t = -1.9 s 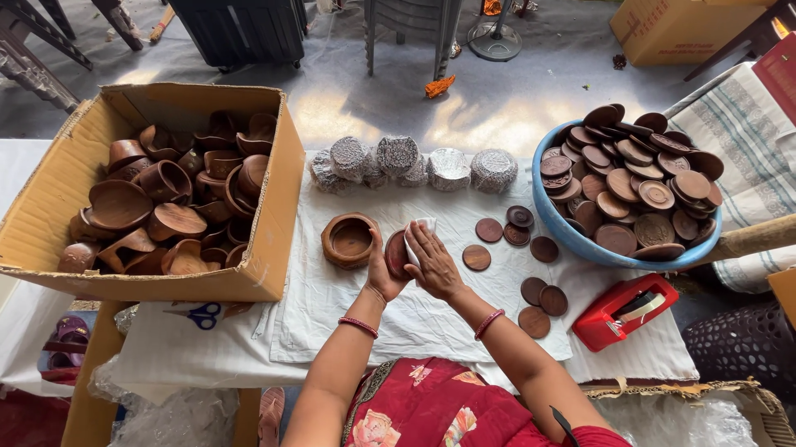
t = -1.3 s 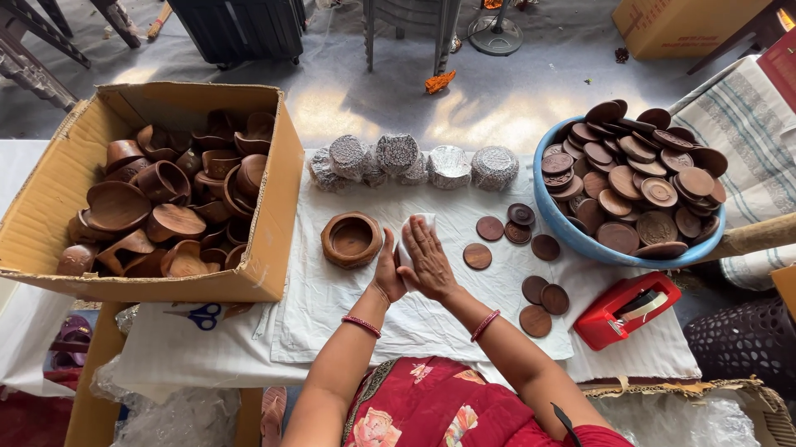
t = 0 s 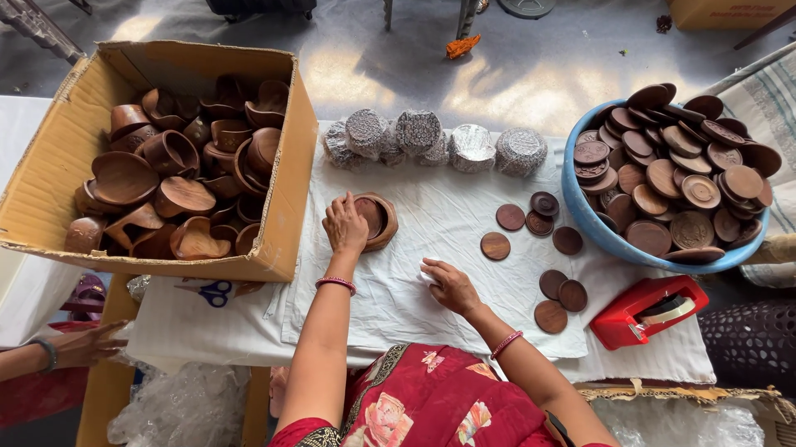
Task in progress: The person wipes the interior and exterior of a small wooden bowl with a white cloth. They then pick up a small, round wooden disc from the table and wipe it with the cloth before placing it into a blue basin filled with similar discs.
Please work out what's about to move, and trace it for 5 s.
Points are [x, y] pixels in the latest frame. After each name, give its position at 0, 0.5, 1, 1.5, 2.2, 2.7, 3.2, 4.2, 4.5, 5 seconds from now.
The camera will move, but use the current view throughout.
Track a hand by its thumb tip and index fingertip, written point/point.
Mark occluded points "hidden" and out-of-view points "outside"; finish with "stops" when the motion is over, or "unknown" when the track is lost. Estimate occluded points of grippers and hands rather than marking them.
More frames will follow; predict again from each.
white cloth: [427, 274] [441, 275] [442, 279] [446, 273] [455, 268] [631, 189] [665, 169] [429, 233] [428, 254] [424, 243]
faceted wooden bowl: [369, 221] [369, 221] [369, 221] [380, 220] [377, 220] [365, 212] [347, 208] stops
reddish wooden disc: [366, 216] [369, 218] [367, 216] [378, 219] [345, 211] stops
left hand: [358, 215]/[350, 194] [389, 235]/[352, 201] [363, 217]/[364, 191] [363, 209]/[365, 198] [385, 222]/[371, 203] [392, 233]/[384, 222] [376, 238]/[361, 206] [390, 220]/[420, 227] [404, 232]/[421, 233] [406, 232]/[416, 232]
right hand: [436, 286]/[422, 268] [443, 275]/[434, 257] [445, 276]/[435, 258] [455, 269]/[445, 251] [454, 265]/[453, 240] [629, 189]/[643, 184] [636, 168]/[665, 162] [425, 232]/[428, 216] [429, 284]/[418, 257] [422, 270]/[414, 246]

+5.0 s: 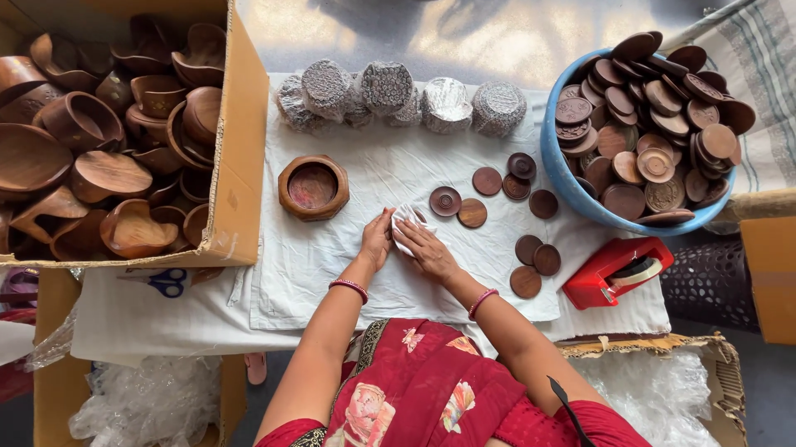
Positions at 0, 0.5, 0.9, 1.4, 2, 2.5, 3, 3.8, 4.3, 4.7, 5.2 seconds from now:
white cloth: [408, 225] [407, 218] [424, 225] [430, 231] [416, 225] [436, 211] [468, 219] [688, 215] [619, 211] [694, 188] [672, 199]
large carved wooden disc: [407, 227] [406, 230] [411, 219] [414, 217] [418, 216] [420, 223] [433, 210] [482, 214] stops
large plain wooden disc: [665, 217] [665, 217] [665, 217] [665, 217] [665, 217] [665, 217] [665, 217] [663, 208] [465, 236] [401, 219] [402, 224]
left hand: [387, 210]/[398, 209] [396, 219]/[401, 213] [403, 224]/[403, 213] [401, 219]/[402, 212] [392, 215]/[400, 212] [422, 230]/[426, 219] [434, 215]/[434, 205] [461, 221]/[452, 207] [476, 226]/[476, 217] [400, 212]/[399, 208] [401, 212]/[400, 210]
right hand: [405, 253]/[397, 228] [408, 240]/[399, 215] [424, 241]/[416, 221] [437, 245]/[433, 234] [405, 257]/[399, 227] [435, 227]/[433, 201] [465, 194]/[465, 198] [696, 213]/[690, 199] [623, 204]/[631, 201] [700, 168]/[720, 160] [645, 192]/[685, 171]

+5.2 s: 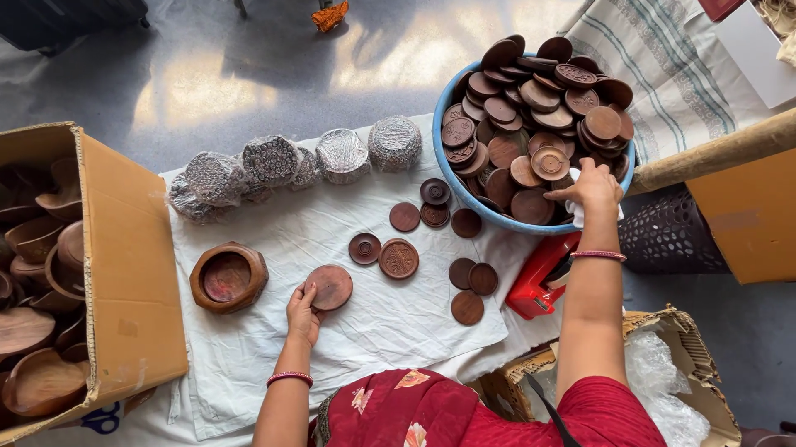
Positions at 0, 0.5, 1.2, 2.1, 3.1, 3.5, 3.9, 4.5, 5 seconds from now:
white cloth: [575, 199] [567, 206] [559, 227] [555, 174] [548, 166] [509, 165] [552, 157] [542, 187] [435, 225]
right hand: [546, 199]/[580, 167] [539, 183]/[579, 168] [561, 208]/[575, 200] [531, 165]/[517, 160] [528, 142]/[530, 128] [465, 177]/[452, 173] [501, 166]/[488, 172] [519, 165]/[523, 158] [426, 232]/[436, 225]

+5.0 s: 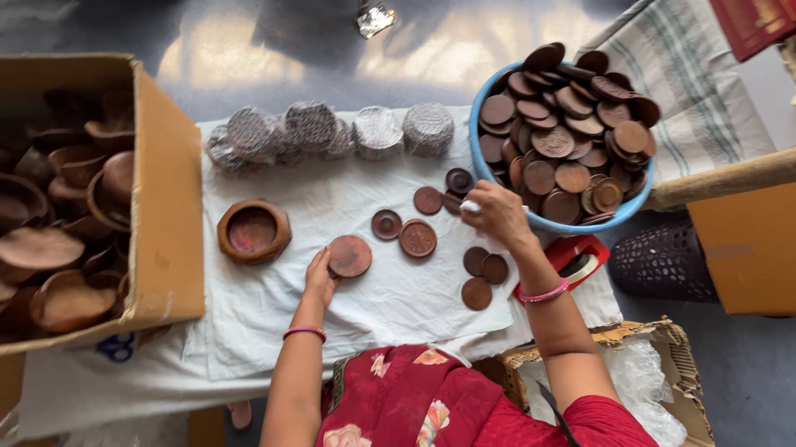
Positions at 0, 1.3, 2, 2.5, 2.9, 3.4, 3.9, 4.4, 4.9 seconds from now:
white cloth: [471, 206] [413, 213] [352, 240] [349, 251] [352, 235] [332, 240] [321, 250] [365, 240] [355, 247]
large plain wooden disc: [348, 256] [349, 257] [339, 260] [340, 261] [341, 261] [322, 262] [314, 266] [347, 222] [332, 245]
small carved wooden disc: [453, 204] [434, 224] [449, 225] stops
left hand: [326, 249]/[333, 245] [331, 247]/[339, 245] [301, 240]/[334, 243] [318, 247]/[349, 244] [338, 238]/[334, 230] [294, 243]/[331, 231] [287, 246]/[330, 235] [313, 291]/[291, 268] [297, 310]/[268, 282]
right hand: [462, 212]/[472, 207] [403, 221]/[419, 206] [316, 264]/[316, 248] [327, 270]/[329, 246] [342, 229]/[353, 230] [327, 268]/[321, 243] [316, 256]/[323, 221] [364, 213]/[368, 206] [346, 225]/[344, 214]

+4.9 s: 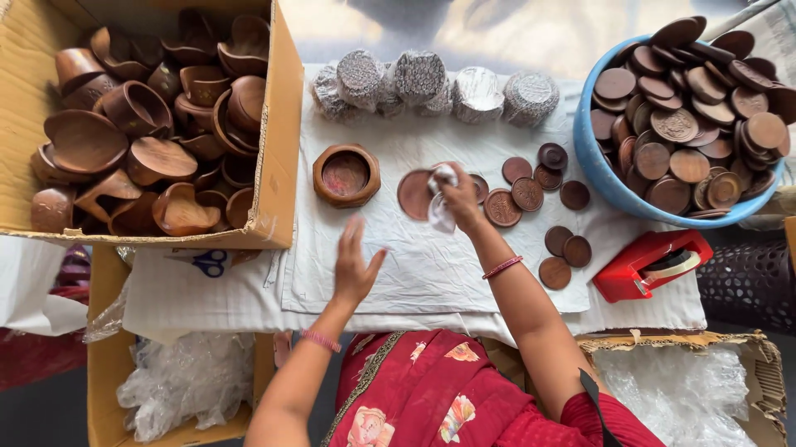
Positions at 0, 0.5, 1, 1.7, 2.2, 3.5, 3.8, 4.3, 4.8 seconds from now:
white cloth: [442, 200] [422, 199] [435, 205] [437, 188] [436, 198] [425, 189] [420, 203] [419, 191] [419, 182]
left hand: [384, 251]/[359, 221] [380, 160]/[413, 144] [428, 189]/[414, 156] [387, 182]/[400, 177] [396, 189]/[406, 185] stops
right hand: [436, 177]/[435, 166] [424, 203]/[422, 176] [437, 183]/[438, 167] [435, 180]/[440, 158] [432, 225]/[420, 201] [423, 199]/[418, 182] [412, 234]/[405, 221] [410, 219]/[402, 205] [410, 206]/[403, 191]

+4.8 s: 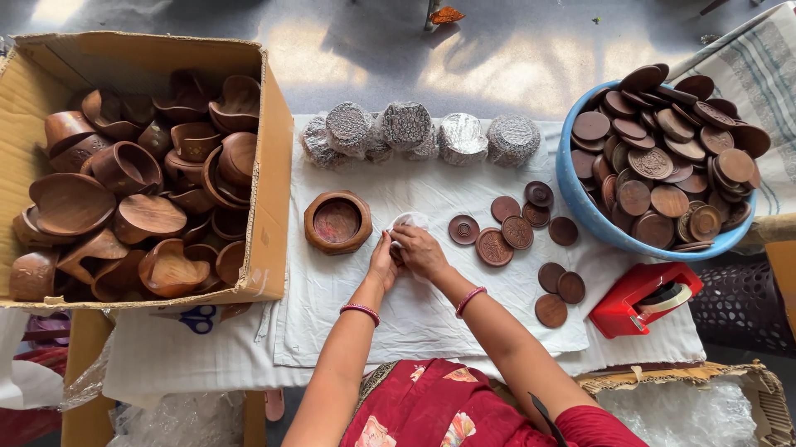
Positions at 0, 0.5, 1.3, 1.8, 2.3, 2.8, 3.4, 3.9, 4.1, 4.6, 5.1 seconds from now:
white cloth: [408, 223] [414, 223] [407, 243] [405, 229] [435, 244] [426, 230] [425, 231] [405, 226] [434, 243] [417, 230] [407, 235]
right hand: [400, 247]/[393, 232] [407, 238]/[403, 230] [405, 273]/[393, 259] [398, 254]/[390, 236] [422, 261]/[418, 240] [410, 249]/[407, 229] [414, 242]/[411, 225] [399, 243]/[395, 230] [418, 252]/[417, 241] [407, 240]/[406, 230] [395, 252]/[392, 237]

